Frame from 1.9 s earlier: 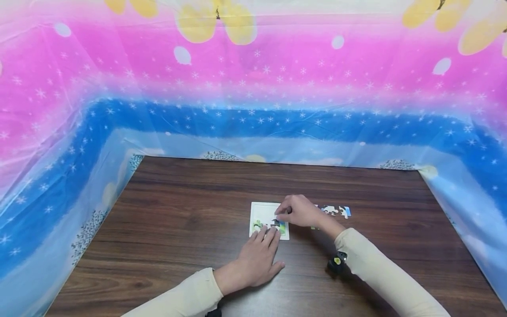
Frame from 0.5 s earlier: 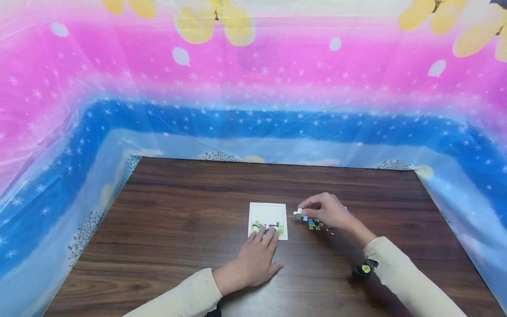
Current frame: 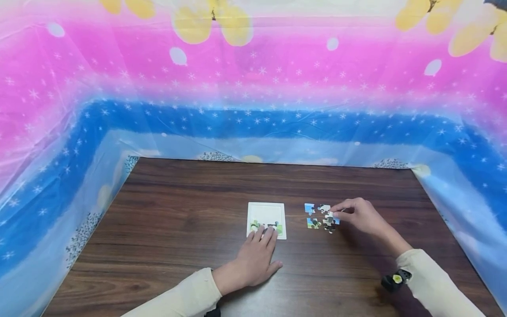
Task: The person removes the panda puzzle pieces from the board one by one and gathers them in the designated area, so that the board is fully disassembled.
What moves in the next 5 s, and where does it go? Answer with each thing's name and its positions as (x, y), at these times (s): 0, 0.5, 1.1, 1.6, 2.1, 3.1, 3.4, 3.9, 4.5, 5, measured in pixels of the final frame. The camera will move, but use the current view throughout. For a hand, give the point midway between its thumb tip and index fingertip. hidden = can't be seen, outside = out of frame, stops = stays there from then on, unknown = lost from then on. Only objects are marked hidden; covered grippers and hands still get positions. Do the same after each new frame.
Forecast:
blue, black and white puzzle piece: (334, 218) (345, 225) stops
green corner puzzle piece with panda paw: (255, 226) (255, 226) (255, 226) (255, 226) (255, 226) (256, 229) (255, 228) (256, 223) (301, 220) (314, 232)
right hand: (323, 210) (335, 217) (332, 216) (314, 208) (271, 207) (251, 218) (251, 220) (254, 212) (293, 210) (307, 223)

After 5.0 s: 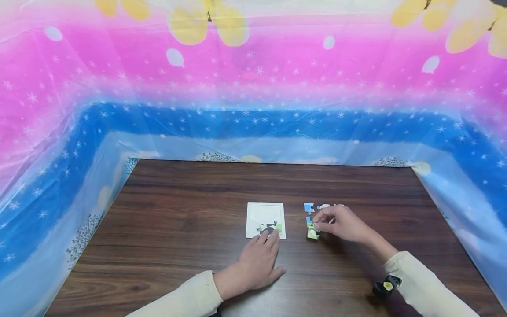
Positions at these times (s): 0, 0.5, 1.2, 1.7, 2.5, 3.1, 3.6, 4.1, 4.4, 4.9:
mostly black panda body puzzle piece: (266, 228) (266, 228) (266, 228) (266, 228) (266, 228) (266, 228) (266, 224) (292, 215) (310, 220) (331, 237)
right hand: (306, 222) (305, 223) (305, 229) (305, 228) (265, 213) (256, 220) (257, 216) (281, 209) (299, 212) (319, 227)

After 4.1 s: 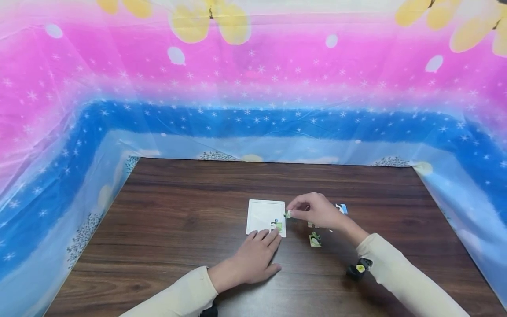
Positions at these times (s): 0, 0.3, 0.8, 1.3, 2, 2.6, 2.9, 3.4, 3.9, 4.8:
mostly black panda body puzzle piece: (293, 215) (311, 220) (332, 237) (333, 241) stops
left hand: (276, 246) (276, 245) (276, 245) (276, 245) (276, 246) (264, 240) (262, 241) unknown
right hand: (282, 209) (300, 212) (320, 227) (321, 232) (321, 230) (312, 226) (303, 223) (281, 220) (272, 219) (274, 218)

